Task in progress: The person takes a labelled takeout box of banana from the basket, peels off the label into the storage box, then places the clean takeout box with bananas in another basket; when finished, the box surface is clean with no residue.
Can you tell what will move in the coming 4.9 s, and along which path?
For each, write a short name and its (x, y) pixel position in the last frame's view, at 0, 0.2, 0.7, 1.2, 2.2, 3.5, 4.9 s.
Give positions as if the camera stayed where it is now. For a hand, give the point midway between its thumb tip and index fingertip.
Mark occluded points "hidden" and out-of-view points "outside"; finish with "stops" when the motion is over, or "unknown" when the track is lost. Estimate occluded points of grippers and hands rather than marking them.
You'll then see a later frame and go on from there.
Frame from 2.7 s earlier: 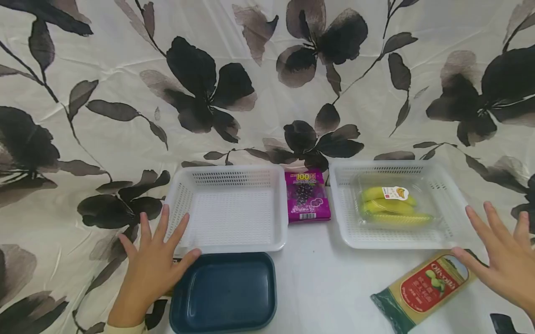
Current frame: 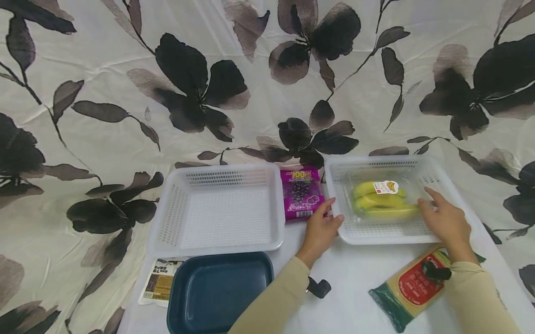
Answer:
clear plastic box of bananas: (385, 197) (383, 196) (382, 196) (387, 198) (389, 196) (396, 269) (341, 292)
white banana label sticker: (386, 187) (386, 187) (386, 187) (386, 188) (394, 185) (395, 257) (340, 281)
right hand: (414, 192) (414, 192) (413, 192) (420, 191) (428, 194) (435, 259) (375, 283)

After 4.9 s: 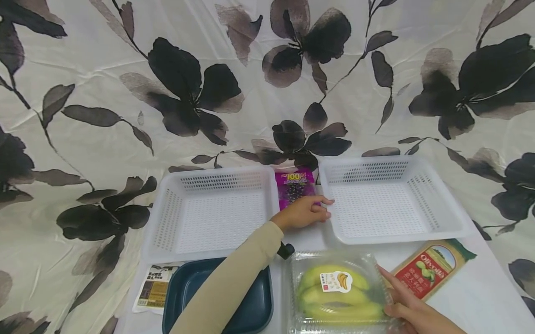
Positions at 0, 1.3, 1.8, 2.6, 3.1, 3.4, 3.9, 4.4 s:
clear plastic box of bananas: (338, 292) (322, 289) (320, 282) stops
white banana label sticker: (336, 281) (319, 283) (318, 274) stops
left hand: (323, 209) (322, 204) (302, 202) (274, 260) (282, 277) stops
right hand: (371, 282) (351, 281) (351, 278) (338, 260) (301, 263) (297, 267) (297, 270) (300, 266)

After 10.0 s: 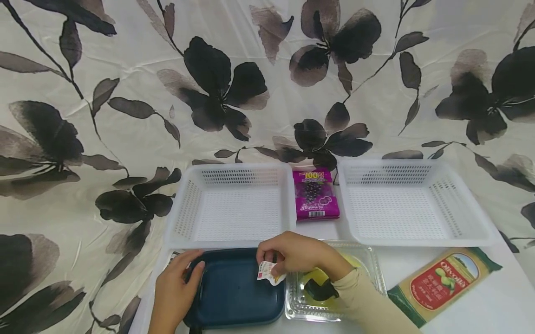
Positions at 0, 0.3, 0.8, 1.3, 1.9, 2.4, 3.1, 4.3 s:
white banana label sticker: (271, 273) (252, 283) (234, 288) (223, 290) stops
left hand: (198, 255) (187, 262) (185, 267) stops
right hand: (259, 269) (243, 277) (225, 286) (218, 286) (217, 287) (216, 284) (214, 289) (226, 284)

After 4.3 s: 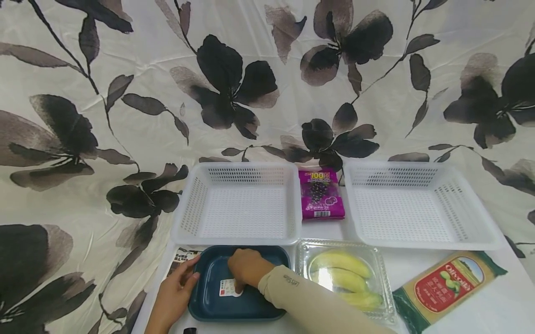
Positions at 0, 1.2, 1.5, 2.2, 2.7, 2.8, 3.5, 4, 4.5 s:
clear plastic box of bananas: (342, 279) (342, 279) (342, 279) (342, 279) (347, 283) (348, 285) (343, 286) (296, 236) (252, 201)
left hand: (192, 263) (240, 256) (268, 256) (293, 260) (299, 272) (300, 274) (284, 269) (243, 228) (207, 191)
right hand: (231, 282) (297, 257) (337, 255) (370, 260) (370, 260) (371, 260) (369, 248) (325, 209) (280, 181)

